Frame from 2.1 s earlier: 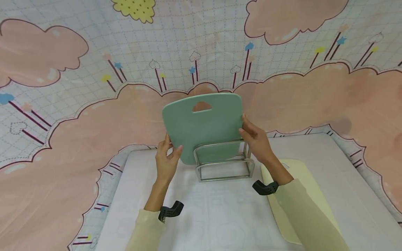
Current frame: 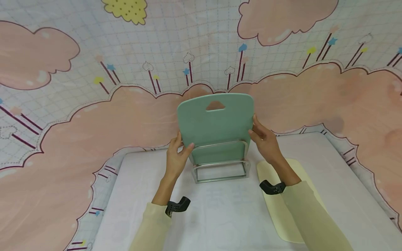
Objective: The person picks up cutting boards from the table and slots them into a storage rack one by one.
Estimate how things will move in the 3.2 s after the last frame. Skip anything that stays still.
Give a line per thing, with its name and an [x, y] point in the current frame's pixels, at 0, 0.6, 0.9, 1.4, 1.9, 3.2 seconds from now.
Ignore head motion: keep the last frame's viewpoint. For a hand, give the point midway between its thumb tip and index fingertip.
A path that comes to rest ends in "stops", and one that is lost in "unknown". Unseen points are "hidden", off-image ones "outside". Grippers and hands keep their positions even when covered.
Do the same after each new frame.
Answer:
left hand: [182, 138] [181, 135] [182, 134] [183, 133] [180, 139] [237, 181]
right hand: [248, 123] [246, 122] [246, 122] [246, 121] [247, 126] [292, 171]

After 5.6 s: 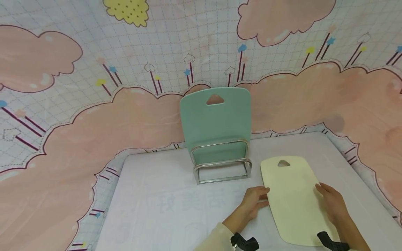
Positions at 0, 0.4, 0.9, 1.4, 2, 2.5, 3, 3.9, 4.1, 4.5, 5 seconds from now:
pale yellow cutting board: [297, 199] [299, 195] [298, 189] [297, 182] [298, 175] [298, 171] [298, 168] [296, 158] [295, 154] [288, 147] [280, 146]
left hand: [264, 188] [265, 185] [271, 181] [267, 174] [266, 169] [265, 166] [261, 165] [257, 158] [256, 154] [250, 148] [243, 148]
right hand: [315, 182] [318, 180] [320, 175] [319, 171] [323, 171] [327, 170] [327, 169] [324, 162] [323, 159] [316, 154] [307, 150]

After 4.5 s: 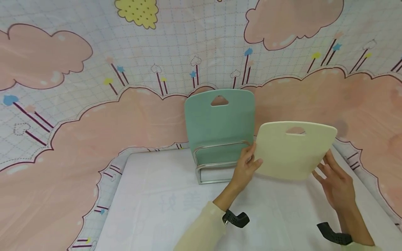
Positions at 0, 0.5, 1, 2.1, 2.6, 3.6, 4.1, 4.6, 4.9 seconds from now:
pale yellow cutting board: [291, 151] [283, 150] [279, 149] [264, 147] [258, 147] [246, 147] [238, 147] [233, 149] [230, 150]
left hand: [254, 150] [246, 150] [243, 150] [230, 149] [224, 149] [213, 150] [206, 152] [201, 154] [199, 155]
right hand: [319, 158] [310, 155] [306, 153] [289, 152] [284, 152] [270, 150] [262, 150] [256, 150] [253, 152]

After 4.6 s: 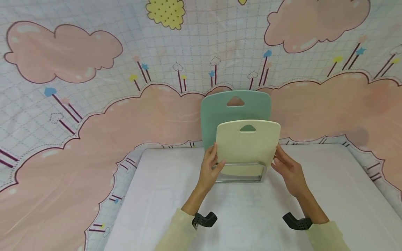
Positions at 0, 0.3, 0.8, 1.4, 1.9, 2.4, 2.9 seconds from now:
pale yellow cutting board: [247, 149] [244, 150] [242, 153] [239, 153] [239, 152] stops
right hand: [271, 151] [267, 153] [265, 155] [262, 155] [260, 155] stops

